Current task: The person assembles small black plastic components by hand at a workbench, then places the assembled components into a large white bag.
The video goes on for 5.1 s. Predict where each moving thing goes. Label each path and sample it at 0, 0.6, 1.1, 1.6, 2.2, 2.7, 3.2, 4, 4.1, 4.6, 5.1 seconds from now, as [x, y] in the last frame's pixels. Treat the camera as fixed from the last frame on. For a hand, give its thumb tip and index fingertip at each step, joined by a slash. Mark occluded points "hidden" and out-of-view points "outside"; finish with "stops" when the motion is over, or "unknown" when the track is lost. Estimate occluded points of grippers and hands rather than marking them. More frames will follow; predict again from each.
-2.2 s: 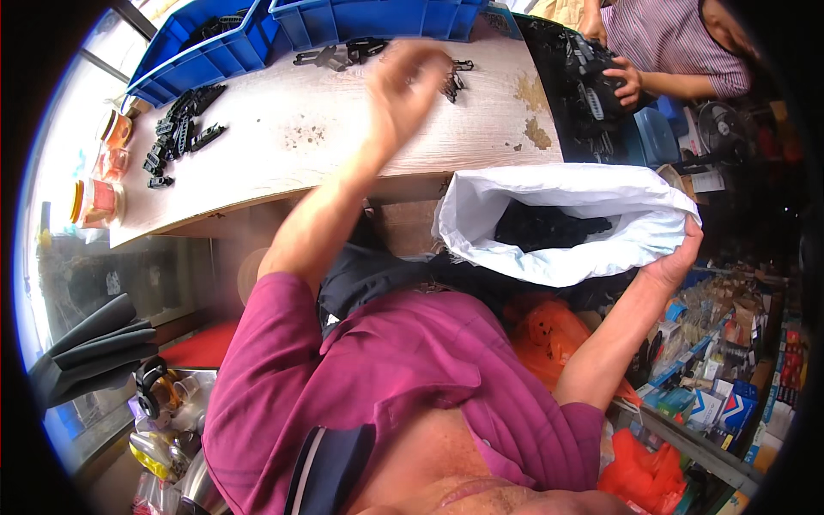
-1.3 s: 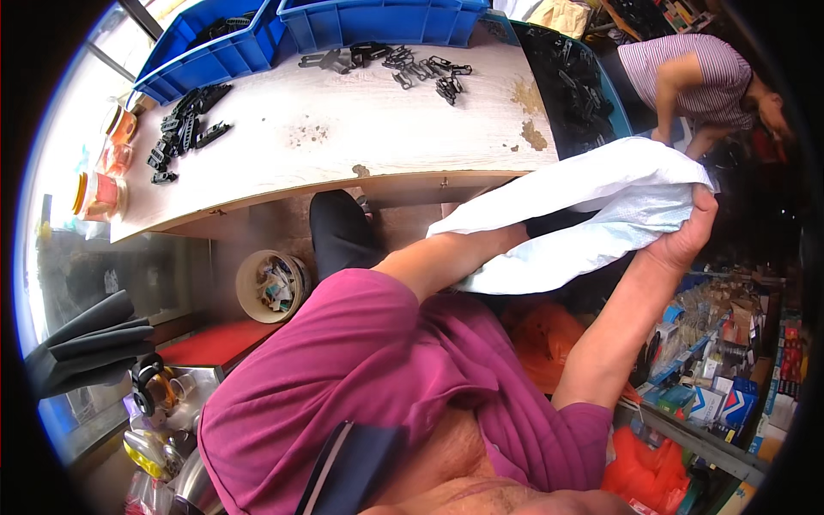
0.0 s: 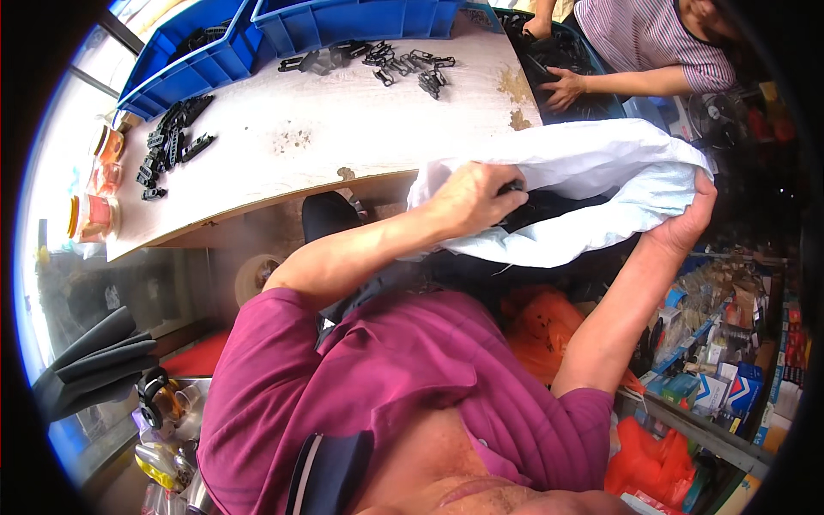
large white woven bag: [566, 193] [534, 176] [563, 201] [553, 226] [504, 261] stops
handful of small black clips: [512, 191] [383, 60] [369, 61] stops
small black frame clip: hidden hidden hidden [341, 99] [383, 102] [419, 126] [404, 132] [360, 129] [357, 131] [349, 108] [355, 119]
oblong black plastic buckle body: [198, 148] [198, 148] [198, 148] [198, 148] [198, 148] [198, 148] [198, 148] [202, 142] [205, 137] [291, 127] [335, 129]
left hand: [518, 198]/[517, 187] [396, 54]/[388, 47] [349, 52]/[355, 54] [334, 88]/[353, 83] [389, 109]/[385, 90] [416, 121]/[413, 109] [393, 124]/[402, 118] [207, 143]/[197, 135] [209, 143]/[201, 137] [302, 128]/[295, 117] [350, 137]/[348, 115]
right hand: [704, 173]/[683, 144] [706, 180]/[686, 154] [715, 218]/[699, 191] [642, 253]/[633, 241] [620, 219]/[617, 218] [419, 135]/[417, 129] [412, 126]/[405, 135] [378, 117]/[381, 127] [372, 117]/[377, 130] [368, 97]/[372, 111] [364, 104]/[368, 113]

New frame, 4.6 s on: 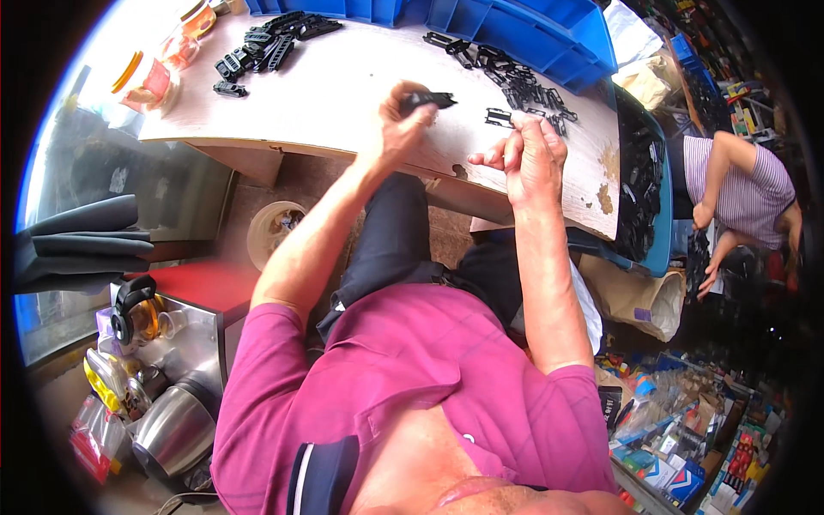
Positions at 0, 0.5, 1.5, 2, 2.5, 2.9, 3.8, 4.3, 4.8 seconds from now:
oblong black plastic buckle body: [427, 100] [473, 128] [415, 93] [410, 83] [439, 79] [441, 87] [453, 110] stops
black plastic buckle loop: hidden hidden hidden [478, 72] [463, 91] [458, 102] [469, 96] stops
left hand: [434, 106]/[429, 92] [475, 140]/[480, 118] [429, 96]/[421, 85] [421, 91]/[413, 78] [448, 84]/[440, 75] [450, 98]/[444, 81] [457, 122]/[458, 110] [456, 125]/[458, 115] [458, 123]/[461, 117]
right hand: [521, 118]/[517, 131] [509, 120]/[508, 129] [476, 76]/[483, 79] [474, 67]/[476, 71] [466, 93]/[462, 102] [462, 99]/[461, 102] [480, 94]/[472, 99] [482, 100]/[473, 101] [483, 104]/[473, 105]

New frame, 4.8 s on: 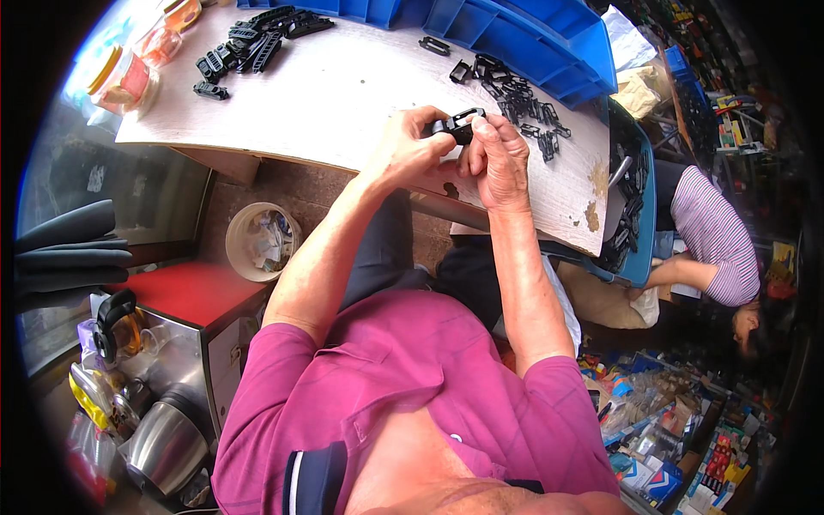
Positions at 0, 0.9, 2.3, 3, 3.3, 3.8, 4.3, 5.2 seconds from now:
small black frame clip: hidden hidden hidden [503, 130] [511, 137] [496, 143] [496, 152] [472, 143]
oblong black plastic buckle body: [211, 90] [211, 90] [211, 90] [211, 90] [211, 90] [211, 90] [273, 81] [458, 144]
left hand: [452, 139]/[454, 132] [444, 97]/[444, 106] [485, 125]/[493, 118] [500, 133]/[509, 116] [505, 144]/[507, 134] [467, 120]/[469, 110] [270, 94]/[266, 76] [461, 152]/[465, 130]
right hand: [479, 122]/[468, 122] [483, 119]/[466, 142] [528, 148]/[527, 156] [512, 134]/[499, 141] [519, 133]/[514, 145] [510, 141]/[508, 146] [511, 146]/[510, 154] [487, 135]/[488, 142]

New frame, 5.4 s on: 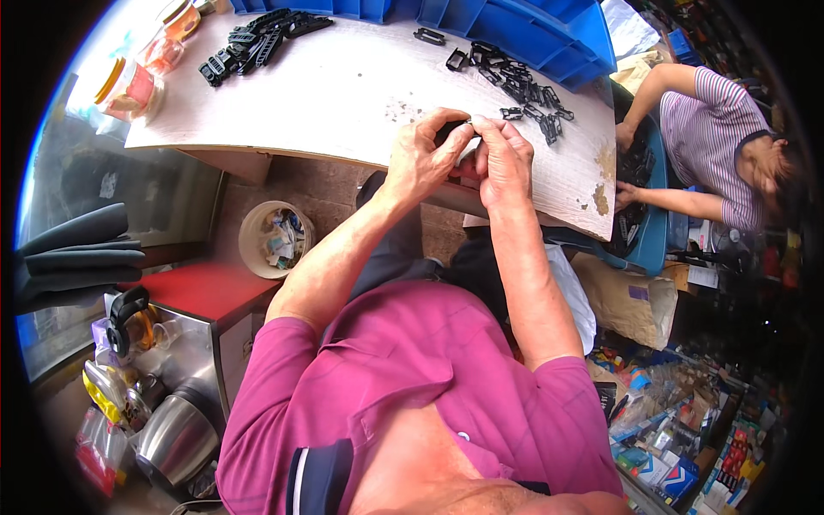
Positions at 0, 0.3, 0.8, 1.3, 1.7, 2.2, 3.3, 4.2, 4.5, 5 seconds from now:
oblong black plastic buckle body: [452, 129] [424, 112] [409, 96] [407, 75] [413, 85] [435, 111] [438, 114] [442, 115] [442, 110] hidden
black plastic buckle loop: [456, 61] [456, 61] [460, 54] [430, 80] [431, 100] [450, 92] [452, 99] hidden hidden hidden
left hand: [466, 130]/[465, 120] [426, 106]/[427, 103] [418, 107]/[408, 89] [414, 82]/[409, 73] [421, 94]/[416, 78] [439, 122]/[440, 110] [436, 123]/[440, 118] [430, 107]/[429, 111] [432, 89]/[431, 100] [322, 25]/[317, 14]
right hand: [476, 120]/[479, 127] [474, 111]/[480, 120] [448, 59]/[456, 67] [430, 91]/[428, 93] [437, 97]/[435, 99] [458, 93]/[455, 96] [458, 106]/[452, 103] [458, 106]/[448, 129] [468, 105]/[458, 135] [465, 114]/[461, 123]

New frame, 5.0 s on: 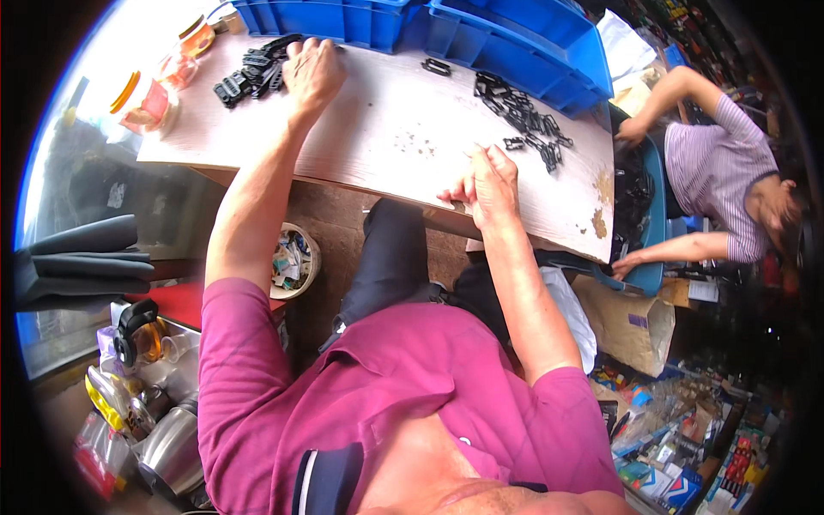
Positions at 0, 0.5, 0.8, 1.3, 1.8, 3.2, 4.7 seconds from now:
oblong black plastic buckle body: [324, 50] [391, 95] [388, 95] [388, 95] [388, 95] [390, 92] [452, 147]
small black frame clip: hidden hidden hidden [512, 132] [517, 140] [491, 154] [469, 149]
left hand: [333, 53]/[328, 42] [424, 108]/[425, 86] [504, 144]/[516, 124] [506, 139]/[516, 117] [502, 149]/[511, 133] [390, 100]/[385, 78] [455, 140]/[457, 136]
right hand: [469, 144]/[466, 152] [533, 148]/[533, 154] [521, 143]/[518, 150] [523, 144]/[521, 148] [523, 143]/[518, 147] [509, 154]/[505, 166] [476, 140]/[482, 146]

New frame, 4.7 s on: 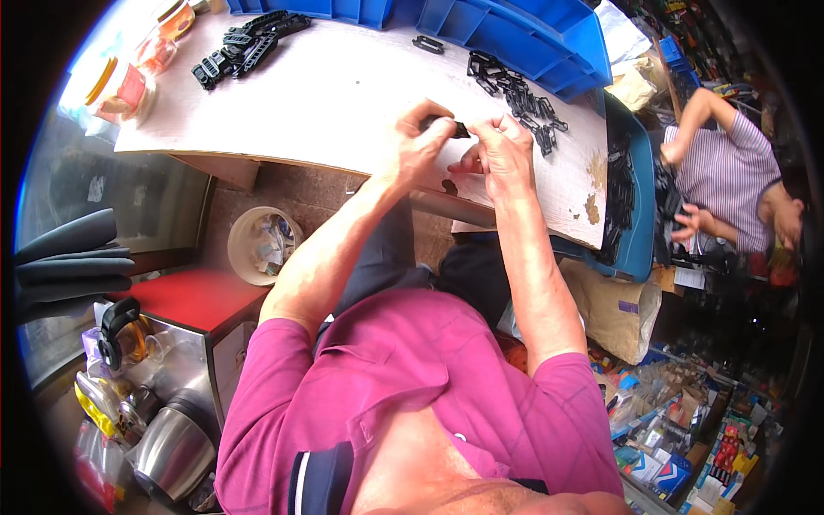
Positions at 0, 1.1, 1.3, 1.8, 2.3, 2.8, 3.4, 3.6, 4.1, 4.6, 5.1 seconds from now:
oblong black plastic buckle body: [447, 127] [418, 88] [410, 89] [424, 107] [444, 124] [445, 129] hidden hidden hidden hidden hidden
black plastic buckle loop: [429, 45] [426, 115] [425, 123] [450, 107] [459, 122] hidden hidden hidden hidden hidden hidden
small black frame clip: hidden hidden hidden hidden hidden hidden hidden hidden [545, 145] [542, 143] [524, 140]
left hand: [451, 121]/[452, 117] [421, 96]/[412, 80] [418, 97]/[409, 82] [423, 115]/[421, 95] [442, 134]/[447, 118] [434, 121]/[434, 125] outside [341, 29]/[333, 9] [387, 74]/[387, 58] [501, 146]/[501, 129] [522, 152]/[525, 132]
right hand: [473, 121]/[478, 127] [432, 105]/[429, 113] [430, 110]/[424, 114] [470, 98]/[465, 114] [468, 111]/[465, 124] [461, 116]/[447, 137] [480, 124]/[466, 139] [478, 132]/[473, 138] [555, 147]/[557, 153] [548, 146]/[547, 152] [536, 143]/[530, 147]

